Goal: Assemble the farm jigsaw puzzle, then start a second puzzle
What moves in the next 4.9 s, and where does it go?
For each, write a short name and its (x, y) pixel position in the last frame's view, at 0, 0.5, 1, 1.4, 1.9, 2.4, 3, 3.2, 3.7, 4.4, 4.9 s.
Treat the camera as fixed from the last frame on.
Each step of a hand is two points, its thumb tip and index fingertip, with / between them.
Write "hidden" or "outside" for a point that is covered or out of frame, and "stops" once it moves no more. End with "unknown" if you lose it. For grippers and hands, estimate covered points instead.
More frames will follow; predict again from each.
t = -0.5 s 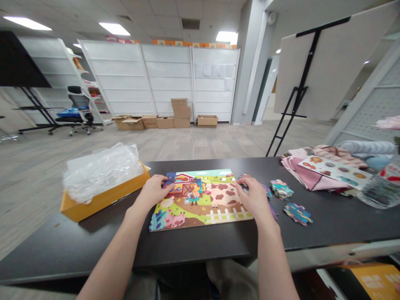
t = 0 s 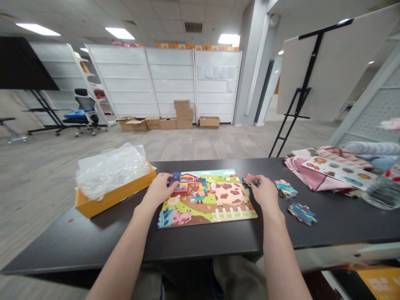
brown jigsaw piece: (252, 179) (225, 171) (186, 191) (185, 191) (184, 199) (184, 200) (188, 195) (190, 192) (194, 189) stops
left hand: (177, 182)/(174, 178) (181, 177)/(179, 172) (186, 191)/(182, 182) (180, 194)/(181, 182) (179, 196)/(186, 193) (184, 209)/(182, 198) (186, 200)/(189, 196) (189, 196)/(192, 195) (191, 192)/(195, 193) (195, 193)/(202, 191) (194, 194)/(201, 190)
right hand: (255, 185)/(252, 181) (228, 179)/(230, 171) (198, 193)/(194, 184) (200, 200)/(193, 195) (207, 209)/(201, 202) (213, 207)/(210, 198) (213, 206)/(212, 203) stops

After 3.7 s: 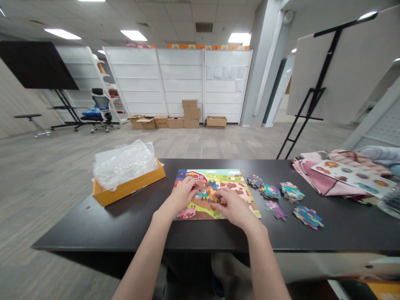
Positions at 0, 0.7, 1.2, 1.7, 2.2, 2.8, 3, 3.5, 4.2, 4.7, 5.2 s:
left hand: (196, 189)/(200, 190) (200, 190)/(207, 188) (198, 190)/(206, 188) (196, 190)/(199, 192) (174, 185)/(177, 183) (177, 187)/(178, 187) (178, 187)/(180, 185) (177, 187)/(180, 184) (181, 191)/(181, 187) (177, 189)/(177, 185) (175, 189)/(176, 185)
right hand: (215, 204)/(215, 203) (214, 205)/(214, 202) (214, 205)/(214, 202) (213, 197)/(214, 199) (212, 196)/(213, 199) (203, 191)/(205, 193) (202, 190)/(205, 193) (195, 189)/(194, 184) (200, 190)/(196, 186) (226, 179)/(226, 173) (294, 185)/(301, 186)

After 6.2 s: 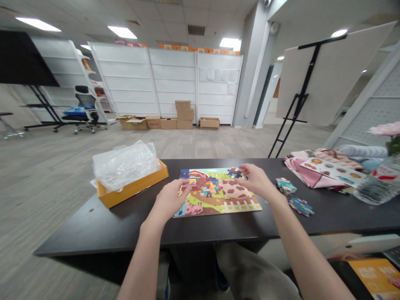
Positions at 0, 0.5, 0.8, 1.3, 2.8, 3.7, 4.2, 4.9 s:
dark blue multicolored jigsaw piece: (235, 172) (192, 181) (187, 182) (186, 186) (206, 186) (208, 183) (206, 188) (214, 188)
left hand: (190, 186)/(190, 184) (192, 185)/(186, 178) (187, 182)/(192, 174) (184, 190)/(192, 179) (203, 187)/(211, 181) (206, 182)/(209, 178) (203, 187)/(208, 183) (210, 195)/(210, 190)
right hand: (236, 180)/(238, 170) (198, 193)/(196, 182) (206, 186)/(206, 181) (219, 195)/(212, 192) (222, 199)/(216, 193) (222, 198)/(216, 194) (221, 197)/(215, 194) (215, 192)/(214, 189)

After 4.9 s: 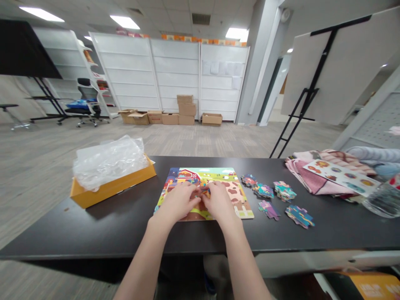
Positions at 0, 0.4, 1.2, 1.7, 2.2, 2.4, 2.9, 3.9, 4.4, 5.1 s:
teal patterned jigsaw piece: (264, 190) (264, 190) (265, 189) (276, 192) hidden hidden hidden hidden hidden hidden
purple and teal jigsaw piece: (249, 180) (249, 180) (249, 180) (249, 180) (251, 180) (252, 180) (272, 196) (266, 192) (263, 191) (263, 191)
brown jigsaw piece with blue tips: hidden hidden hidden hidden hidden hidden (250, 180) (248, 177) (191, 180) (205, 180)
left hand: (198, 198)/(199, 193) (202, 202)/(201, 195) (205, 207)/(204, 195) (205, 208)/(204, 196) (205, 208)/(205, 196) (205, 208)/(205, 198) (206, 207)/(205, 196) (204, 207)/(204, 196) (187, 180)/(184, 173) (184, 192)/(189, 189)
right hand: (204, 194)/(204, 191) (235, 179)/(233, 177) (263, 190)/(264, 186) (268, 193)/(268, 187) (251, 181)/(251, 178) (250, 182)/(251, 179) (266, 197)/(269, 195) (249, 180)/(253, 173) (197, 186)/(193, 176) (211, 178)/(208, 172)

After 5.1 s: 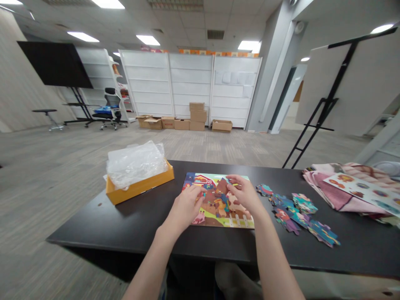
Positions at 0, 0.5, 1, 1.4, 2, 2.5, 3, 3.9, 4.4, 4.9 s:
brown jigsaw piece with blue tips: (222, 187) (190, 182) (181, 186) (197, 196) (200, 196) (203, 199) (206, 197) (200, 205) (203, 207) (206, 207)
left hand: (202, 197)/(207, 194) (187, 186)/(184, 175) (179, 189)/(178, 182) (193, 196)/(197, 189) (195, 199)/(195, 187) (200, 201)/(207, 195) (203, 205)/(205, 187) (199, 206)/(195, 202) (201, 207)/(198, 207) (200, 207)/(198, 209)
right hand: (228, 185)/(225, 179) (207, 191)/(206, 178) (214, 192)/(212, 189) (202, 205)/(200, 188) (207, 202)/(206, 193) (209, 197)/(209, 190) (209, 202)/(209, 196) (222, 188)/(224, 185) (223, 204)/(224, 204) (224, 210)/(225, 206)

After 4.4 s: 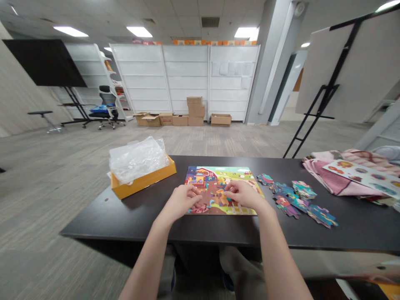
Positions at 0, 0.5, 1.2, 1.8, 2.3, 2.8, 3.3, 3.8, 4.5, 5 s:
brown jigsaw piece with blue tips: (206, 197) (209, 198) (210, 198) (210, 199) (211, 199) (215, 198) (216, 199) (214, 196) (214, 196) hidden
teal and red jigsaw piece: (265, 178) (265, 178) (265, 178) (265, 178) (265, 178) (265, 178) (265, 178) (265, 178) (265, 178) (254, 173)
left hand: (204, 198)/(201, 197) (203, 198)/(201, 200) (209, 192)/(211, 190) (209, 207)/(209, 195) (211, 209)/(211, 197) (215, 208)/(214, 199) (218, 208)/(216, 200) (211, 200)/(213, 193) (211, 199)/(213, 192) (212, 189)/(214, 185)
right hand: (225, 194)/(226, 194) (226, 199)/(227, 195) (224, 193)/(225, 192) (226, 201)/(227, 195) (225, 200)/(226, 196) (224, 202)/(226, 196) (228, 207)/(224, 196) (224, 196)/(224, 193) (261, 180)/(265, 180) (251, 179)/(253, 171)

